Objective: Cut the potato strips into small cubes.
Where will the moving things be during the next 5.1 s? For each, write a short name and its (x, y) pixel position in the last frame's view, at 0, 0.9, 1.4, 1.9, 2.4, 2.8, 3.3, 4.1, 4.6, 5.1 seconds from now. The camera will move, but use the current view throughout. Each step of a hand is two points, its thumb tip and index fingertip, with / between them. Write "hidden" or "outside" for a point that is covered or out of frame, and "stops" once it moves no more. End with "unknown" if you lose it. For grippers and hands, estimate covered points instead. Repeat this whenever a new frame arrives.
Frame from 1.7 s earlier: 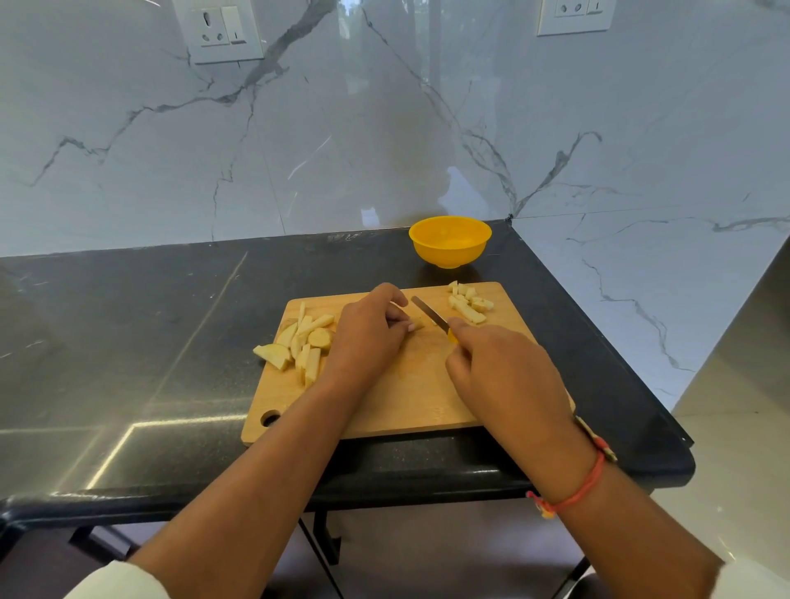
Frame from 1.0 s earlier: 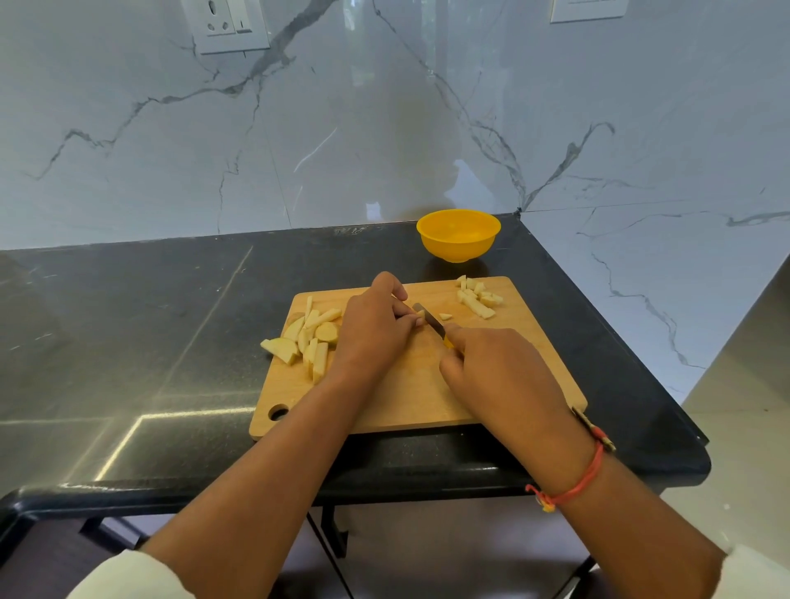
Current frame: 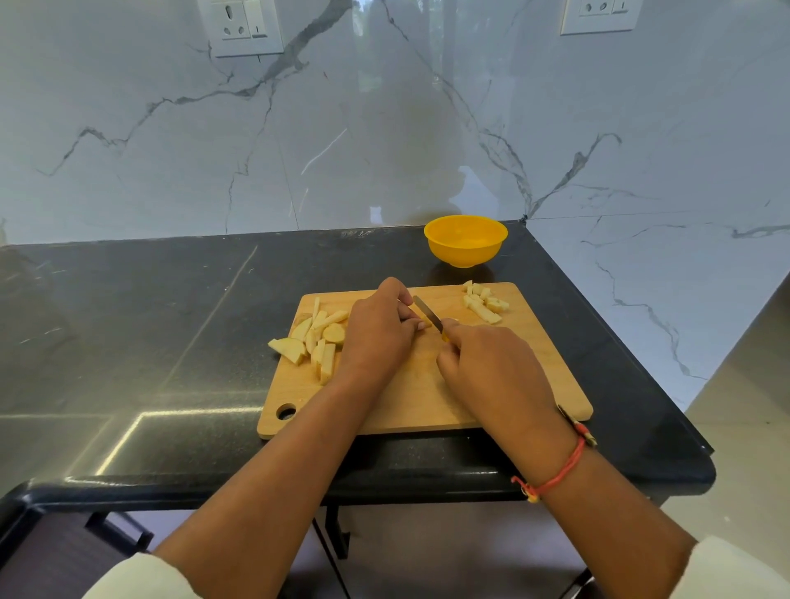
small knife with yellow handle: (439, 326) (438, 323) (433, 333) (469, 344) (436, 342) (477, 332) (451, 320) (455, 326) (456, 327) (448, 329)
peeled potato strip: hidden hidden hidden hidden hidden hidden (383, 323) (393, 328) (421, 322) (419, 321)
left hand: (420, 318)/(413, 304) (416, 316)/(409, 304) (413, 315)/(408, 304) (417, 313)/(414, 298) (381, 287)/(384, 272) (372, 289)/(371, 273) (372, 289)/(378, 291) (384, 319)/(400, 313) (424, 311)/(417, 299) (420, 310)/(417, 313)
right hand: (438, 331)/(433, 301) (440, 330)/(434, 294) (440, 339)/(430, 302) (485, 364)/(468, 324) (441, 355)/(433, 317) (490, 340)/(478, 310) (461, 329)/(451, 300) (459, 331)/(455, 303) (459, 332)/(456, 304) (449, 335)/(444, 302)

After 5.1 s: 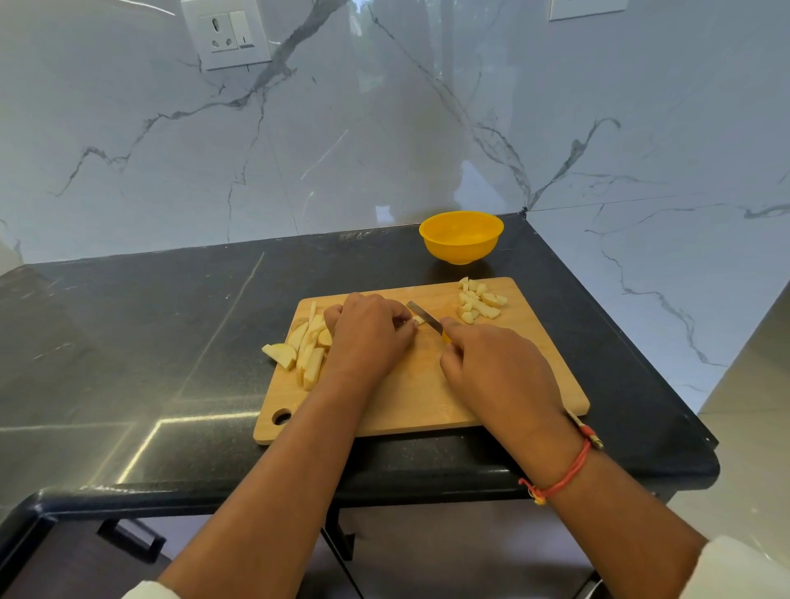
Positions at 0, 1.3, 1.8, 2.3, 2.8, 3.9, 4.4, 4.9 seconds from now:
small knife with yellow handle: (441, 329) (433, 327) (437, 342) (451, 330) (424, 332) (421, 334) (440, 349) (420, 345)
peeled potato strip: (413, 321) (410, 322) (407, 323) (405, 324) (403, 326) (399, 327) (402, 327) (406, 324)
left hand: (414, 310)/(412, 313) (406, 313)/(404, 296) (412, 313)/(401, 299) (407, 314)/(400, 293) (404, 316)/(397, 298) (401, 319)/(394, 300) (400, 314)/(391, 297) (362, 289)/(368, 284)
right hand: (442, 334)/(437, 301) (436, 336)/(427, 301) (449, 354)/(432, 311) (459, 348)/(446, 306) (422, 337)/(413, 304) (420, 341)/(412, 306) (459, 370)/(440, 325) (428, 356)/(418, 314)

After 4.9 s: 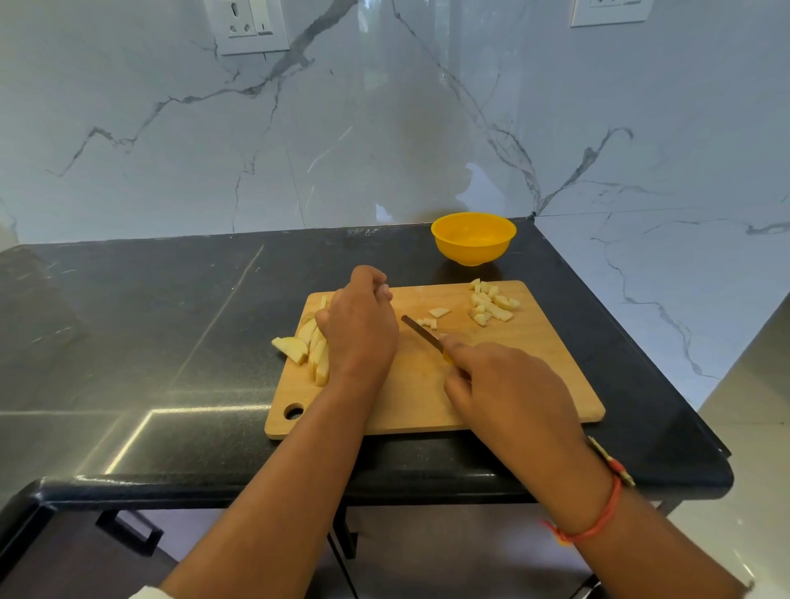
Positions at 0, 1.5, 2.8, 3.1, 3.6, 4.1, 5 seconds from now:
small knife with yellow handle: (437, 345) (451, 330) (462, 321) (466, 320) (458, 328) (449, 332) (477, 325)
peeled potato strip: hidden (375, 318) (405, 314) (424, 330) (430, 321) (425, 323) (423, 323)
left hand: (378, 285)/(384, 281) (382, 328)/(385, 299) (400, 314)/(417, 297) (410, 325)/(426, 303) (435, 315)/(427, 314) (427, 315)/(430, 316) (420, 319)/(425, 309)
right hand: (445, 356)/(435, 313) (456, 335)/(449, 304) (466, 326)/(465, 296) (468, 326)/(467, 296) (457, 332)/(456, 303) (452, 337)/(442, 301) (492, 344)/(476, 301)

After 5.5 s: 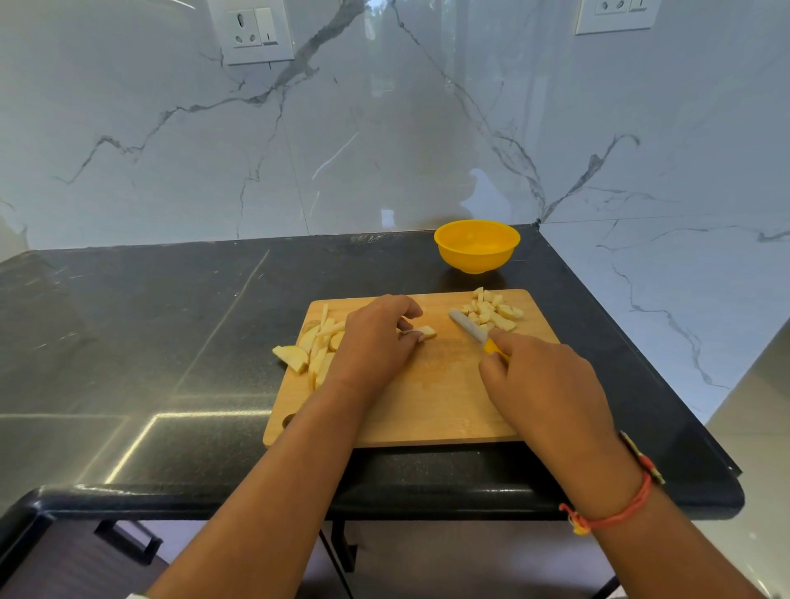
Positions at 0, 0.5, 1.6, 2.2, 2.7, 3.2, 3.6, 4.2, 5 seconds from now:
small knife with yellow handle: (484, 340) (498, 335) (455, 357) (464, 341) (442, 343) (450, 357) (476, 340) (443, 342) (461, 341)
left hand: (423, 331)/(421, 311) (422, 331)/(421, 315) (424, 329)/(413, 307) (419, 331)/(412, 304) (418, 331)/(406, 300) (420, 330)/(407, 301) stops
right hand: (487, 342)/(479, 321) (506, 337)/(493, 324) (474, 371)/(453, 326) (468, 352)/(461, 312) (441, 348)/(434, 314) (457, 365)/(444, 327) (493, 358)/(474, 315) (443, 348)/(436, 318) (470, 357)/(459, 315)

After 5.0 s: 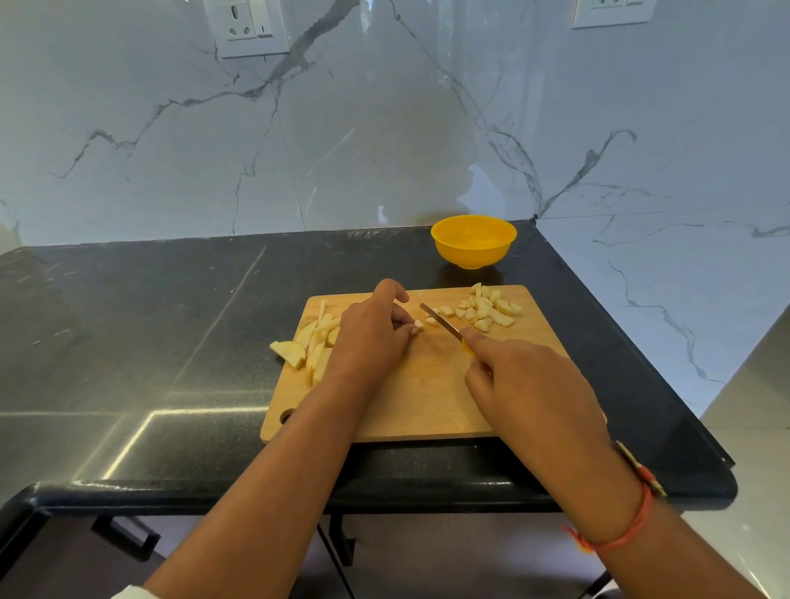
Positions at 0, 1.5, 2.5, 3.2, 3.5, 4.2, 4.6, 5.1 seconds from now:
small knife with yellow handle: (458, 336) (433, 344) (453, 337) (455, 338) (455, 337) (462, 332) (458, 335) (452, 339)
peeled potato strip: hidden hidden (369, 324) (376, 318) (366, 311) (425, 329) stops
left hand: (415, 323)/(408, 300) (382, 292)/(382, 279) (376, 335)/(359, 315) (371, 306)/(366, 310) (354, 291)/(354, 300) (432, 326)/(418, 313) (425, 321)/(424, 315) (419, 320)/(421, 322)
right hand: (467, 352)/(455, 310) (445, 352)/(434, 316) (460, 343)/(453, 312) (459, 343)/(453, 309) (458, 343)/(454, 311) (465, 341)/(463, 308) (462, 343)/(460, 311) (454, 345)/(448, 313)

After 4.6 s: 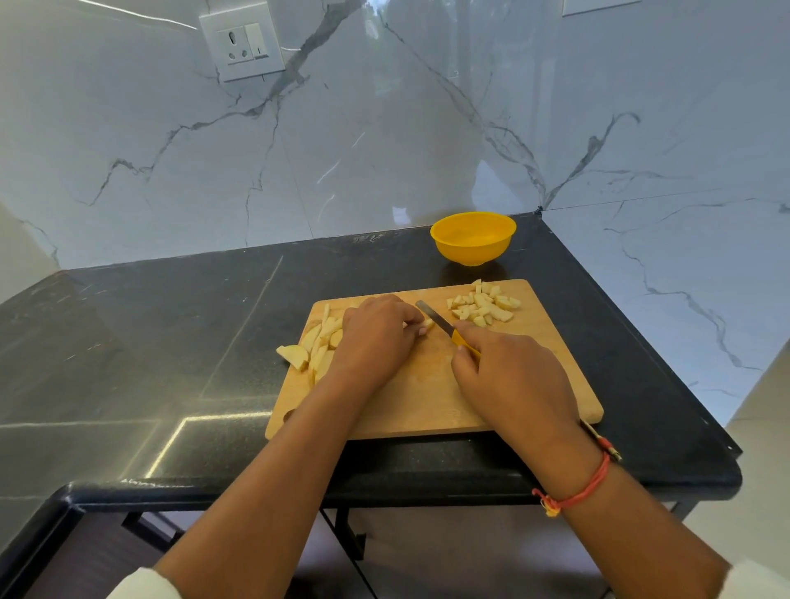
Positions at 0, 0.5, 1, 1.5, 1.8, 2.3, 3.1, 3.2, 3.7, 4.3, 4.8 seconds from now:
small knife with yellow handle: (452, 332) (446, 336) (453, 345) (443, 336) (435, 335) (442, 345) (433, 340) (433, 342) (438, 348) (453, 332) (431, 342)
left hand: (423, 319)/(423, 314) (416, 319)/(419, 321) (416, 320)/(418, 322) (409, 322)/(405, 308) (414, 322)/(402, 305) (415, 322)/(401, 306) (412, 323)/(403, 303) stops
right hand: (455, 340)/(454, 308) (447, 342)/(441, 310) (473, 357)/(453, 316) (444, 344)/(439, 309) (434, 340)/(429, 309) (469, 364)/(446, 319) (436, 344)/(425, 310) (443, 349)/(428, 312) (473, 380)/(446, 322) (455, 345)/(451, 308) (434, 347)/(425, 314)

